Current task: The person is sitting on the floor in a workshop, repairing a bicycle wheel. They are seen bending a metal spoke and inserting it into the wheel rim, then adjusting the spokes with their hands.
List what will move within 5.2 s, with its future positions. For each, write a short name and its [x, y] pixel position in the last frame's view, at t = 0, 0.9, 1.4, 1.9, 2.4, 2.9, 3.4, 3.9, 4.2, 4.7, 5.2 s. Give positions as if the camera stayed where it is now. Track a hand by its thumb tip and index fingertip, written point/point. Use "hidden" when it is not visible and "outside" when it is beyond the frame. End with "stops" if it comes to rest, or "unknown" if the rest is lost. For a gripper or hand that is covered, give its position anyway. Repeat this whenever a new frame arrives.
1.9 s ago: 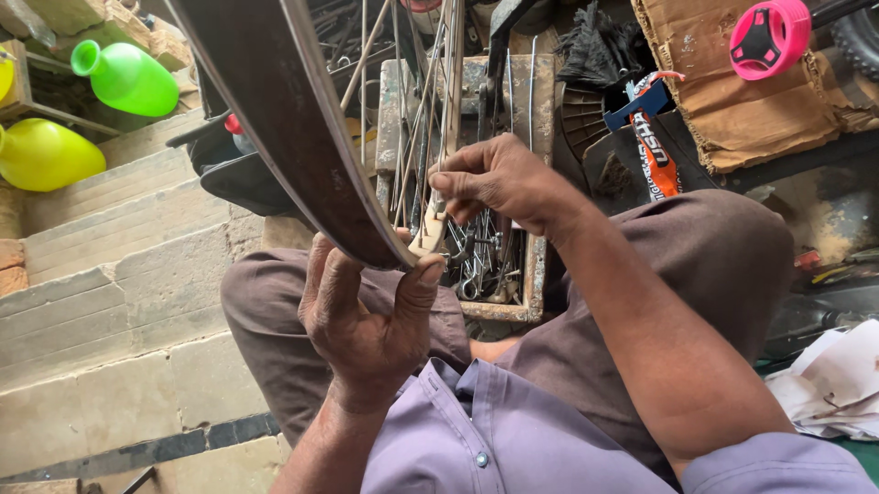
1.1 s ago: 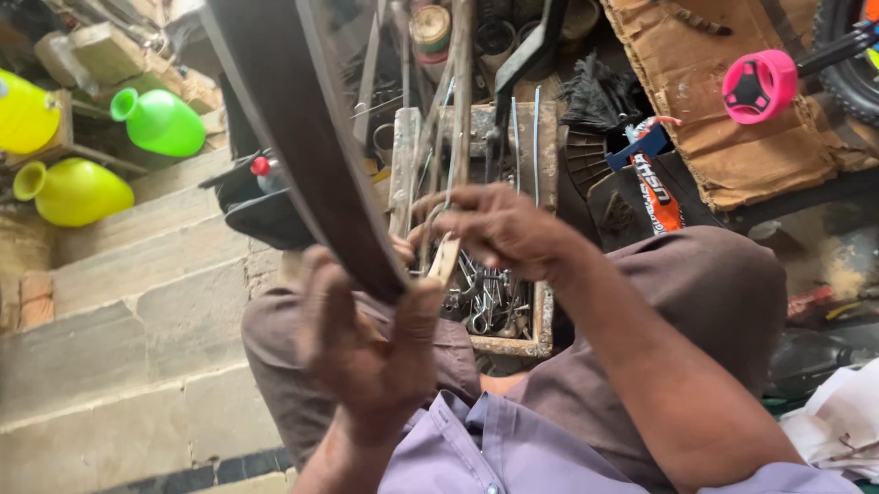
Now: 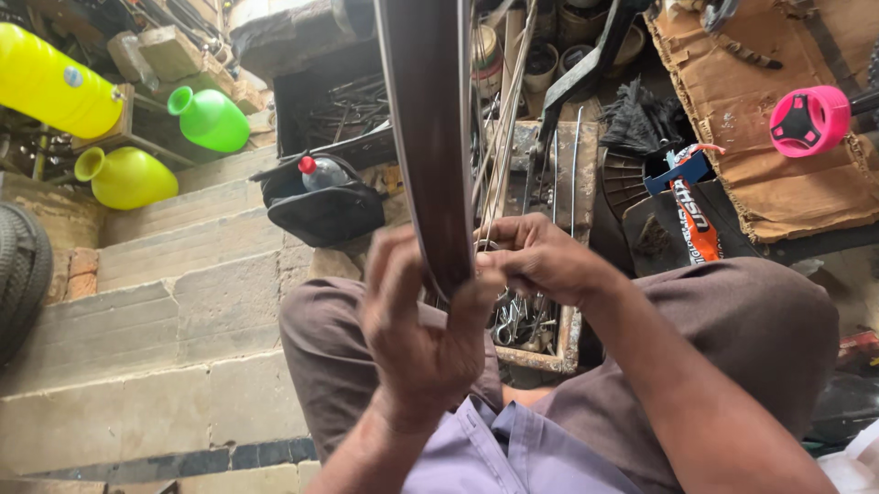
spoked bicycle wheel: [442, 144] [434, 148] [437, 156] [455, 149] [435, 159] [433, 153] [440, 155] [465, 226] [448, 108] [435, 157] [450, 165]
round metal spoke wrench: [486, 251] [477, 254] [497, 227] [492, 254] [516, 202] [494, 219] [494, 219] [483, 258] [506, 236] [535, 209] [516, 227]
left hand: [492, 274]/[462, 258] [499, 276]/[467, 263] [505, 282]/[468, 265] [496, 241]/[436, 178] [506, 266]/[454, 219] [485, 220]/[421, 158] [481, 218]/[422, 155] [431, 32]/outside [493, 104]/[440, 49] [430, 210]/[412, 142] [454, 308]/[456, 276]
right hand: [482, 261]/[467, 254] [479, 267]/[463, 250] [491, 230]/[496, 206] [477, 270]/[465, 265] [525, 205]/[519, 185] [494, 231]/[494, 220] [489, 232]/[500, 221] [481, 271]/[459, 260] [487, 238]/[484, 242] [536, 209]/[532, 188] [521, 220]/[522, 215]

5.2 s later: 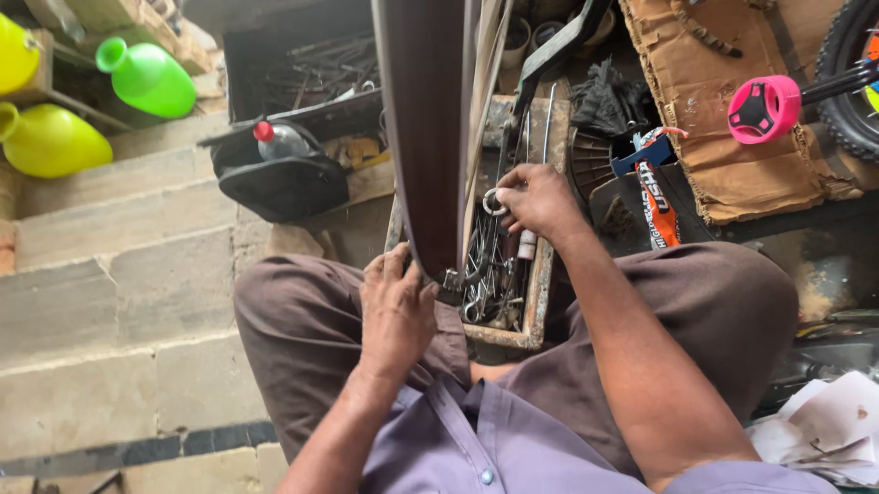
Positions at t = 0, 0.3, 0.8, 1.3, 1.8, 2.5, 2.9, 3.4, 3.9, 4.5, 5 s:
spoked bicycle wheel: [433, 130] [443, 132] [440, 135] [451, 137] [446, 138] [417, 129] [432, 108] [360, 104] [341, 109] [366, 96] [355, 62]
round metal spoke wrench: [494, 202] [493, 204] [489, 198] [490, 199] [491, 198] [491, 195] [493, 197] [481, 182] [466, 214] [456, 228] [459, 224]
left hand: [433, 281]/[436, 248] [445, 279]/[435, 245] [454, 275]/[445, 249] [455, 276]/[446, 247] [453, 274]/[447, 251] [435, 271]/[417, 250] [359, 177]/[375, 160] [471, 166]/[469, 147] [462, 183]/[453, 166] [457, 173]/[449, 160] [415, 155]/[443, 155]
right hand: [500, 194]/[500, 190] [496, 193]/[499, 189] [492, 189]/[498, 188] [493, 189]/[499, 189] [495, 189]/[500, 187] [497, 187]/[503, 185] [497, 187]/[503, 184] [485, 184]/[484, 171] [463, 222]/[462, 191] [467, 227]/[441, 223] [460, 233]/[435, 208]

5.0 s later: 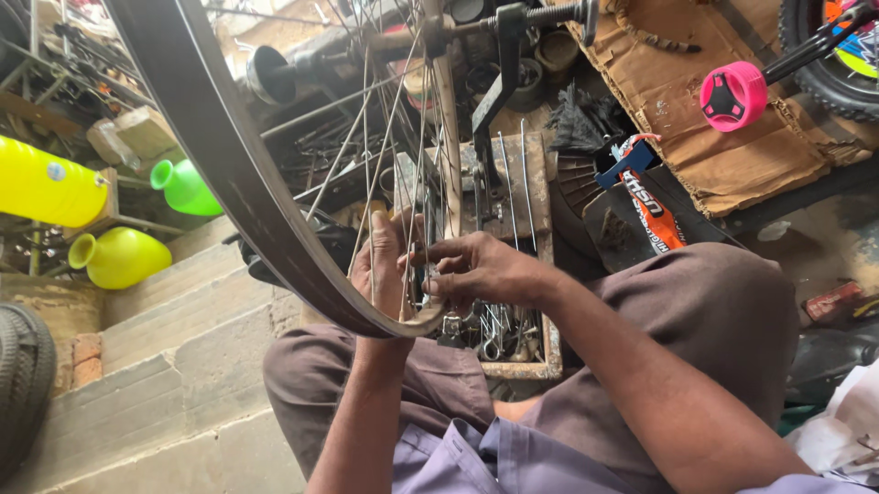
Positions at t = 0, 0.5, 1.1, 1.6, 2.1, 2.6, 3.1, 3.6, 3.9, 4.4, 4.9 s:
spoked bicycle wheel: [309, 158] [322, 162] [362, 157] [343, 155] [325, 152] [353, 153] [343, 162] [346, 172] [345, 177] [351, 197] [334, 198]
round metal spoke wrench: [431, 279] [455, 242] [441, 270] [442, 269] [442, 263] [443, 277] [451, 262] [439, 278] [441, 277] [436, 281] [435, 271]
left hand: [377, 225]/[408, 216] [414, 228]/[438, 217] [423, 247]/[435, 233] [420, 246]/[432, 243] [431, 255]/[425, 241] [443, 268]/[433, 230] [429, 224]/[443, 227] [419, 228]/[434, 221] [421, 228]/[438, 225] [415, 222]/[427, 217] [411, 217]/[425, 214]
right hand: [430, 289]/[409, 267] [459, 250]/[453, 231] [436, 279]/[441, 273] [439, 275]/[455, 278] [440, 273]/[459, 270] [445, 292]/[440, 282] [458, 267]/[437, 256] [452, 283]/[444, 261] [440, 277]/[420, 272] [433, 277]/[426, 280] [421, 292]/[437, 261]

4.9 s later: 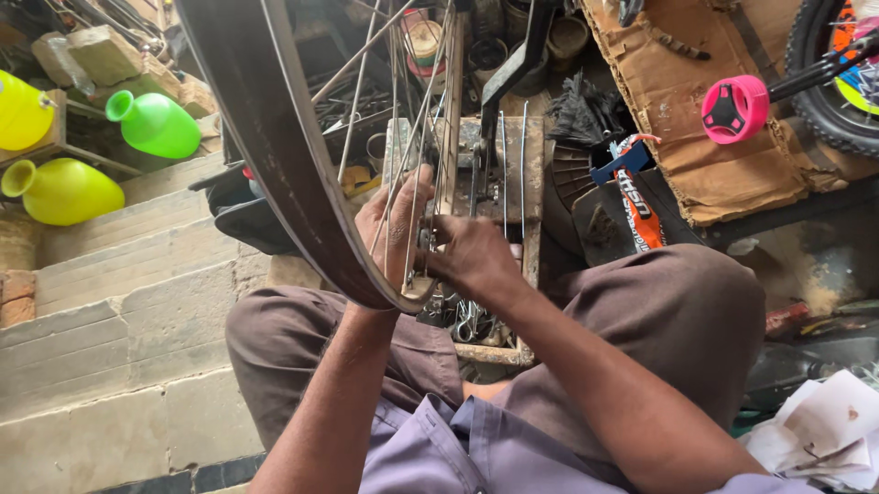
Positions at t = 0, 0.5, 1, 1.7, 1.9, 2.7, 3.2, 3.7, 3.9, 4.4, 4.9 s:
spoked bicycle wheel: [330, 144] [345, 151] [323, 153] [356, 110] [344, 105] [334, 131] [324, 153] [365, 150] [394, 152] stops
round metal spoke wrench: [427, 237] [463, 197] [442, 217] hidden hidden [445, 225] [491, 198] [485, 215] [480, 213] [472, 219] [469, 214]
left hand: [413, 175]/[425, 175] [408, 184]/[427, 169] [407, 185]/[438, 178] [409, 186]/[440, 192] [405, 186]/[437, 193] [404, 184]/[432, 188] [336, 174]/[338, 148] [418, 287]/[419, 271] [423, 303]/[411, 274] [426, 296]/[422, 276] [426, 298]/[421, 287]
right hand: [411, 258]/[430, 227] [446, 198]/[446, 192] [442, 208]/[428, 198] [430, 243]/[436, 229] [433, 239]/[453, 240] [436, 241]/[425, 234] [479, 194]/[471, 186] [478, 211]/[485, 201] [479, 211]/[487, 199] [471, 214]/[482, 207] [468, 205]/[480, 202]

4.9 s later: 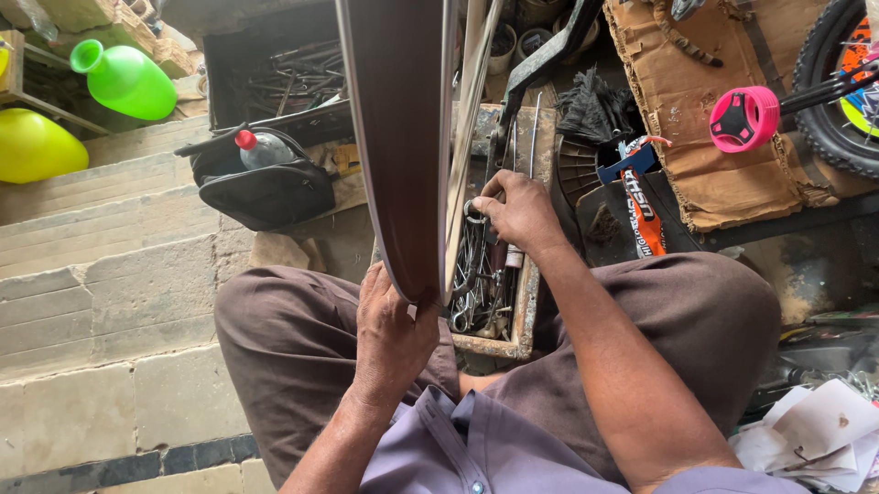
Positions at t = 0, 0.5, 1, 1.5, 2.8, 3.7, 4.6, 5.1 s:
spoked bicycle wheel: [415, 144] [414, 145] [418, 146] [412, 145] [395, 132] [320, 122] [314, 120] [303, 119]
round metal spoke wrench: [475, 210] [475, 211] [474, 210] [474, 209] [477, 209] [498, 186] [450, 215] [450, 209]
left hand: [435, 290]/[432, 278] [433, 287]/[431, 277] [436, 291]/[433, 276] [420, 290]/[426, 265] [407, 272]/[382, 241] [413, 174]/[436, 172] [436, 155]/[448, 157] [453, 216]/[438, 212]
right hand: [476, 201]/[487, 199] [476, 202]/[487, 199] [475, 201]/[486, 200] [475, 200]/[487, 200] [479, 200]/[489, 197] [504, 185]/[492, 160] [459, 221]/[445, 202] [467, 208]/[456, 197]

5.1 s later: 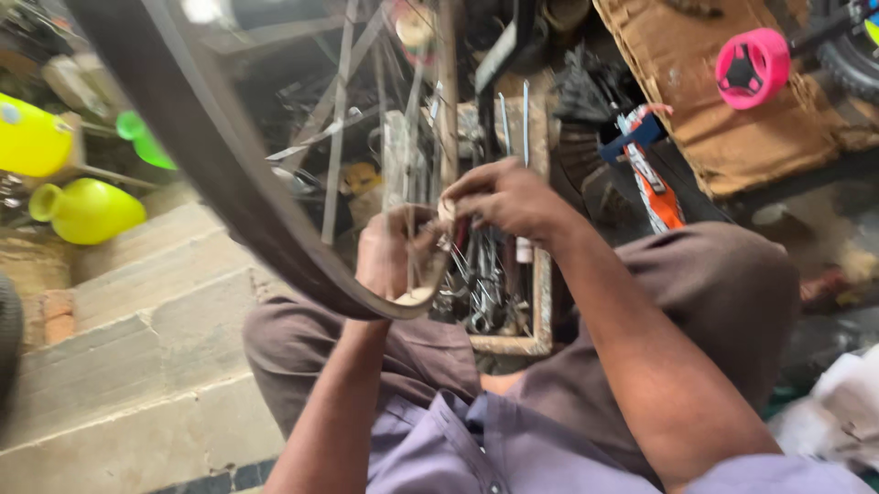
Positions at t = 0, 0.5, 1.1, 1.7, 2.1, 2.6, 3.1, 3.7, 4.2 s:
spoked bicycle wheel: [288, 151] [329, 111] [338, 128] [348, 127] [302, 127] [300, 135] [287, 127] [278, 133] [281, 135]
round metal spoke wrench: [446, 213] hidden hidden hidden [444, 221] [434, 240] [422, 250] [420, 244] [433, 250]
left hand: [447, 221]/[434, 218] [457, 238]/[438, 232] [429, 274]/[428, 257] [466, 233]/[453, 231] [442, 234]/[451, 217] [428, 234]/[426, 213] [425, 247]/[429, 229] [423, 243]/[426, 227] [444, 252]/[430, 244]
right hand: [463, 209]/[452, 200] [437, 198]/[443, 190] [435, 213]/[434, 207] [460, 164]/[454, 161] [434, 176]/[445, 160] [433, 178]/[440, 169] [437, 173]/[447, 157] [438, 177]/[441, 168] [440, 169]/[447, 160]

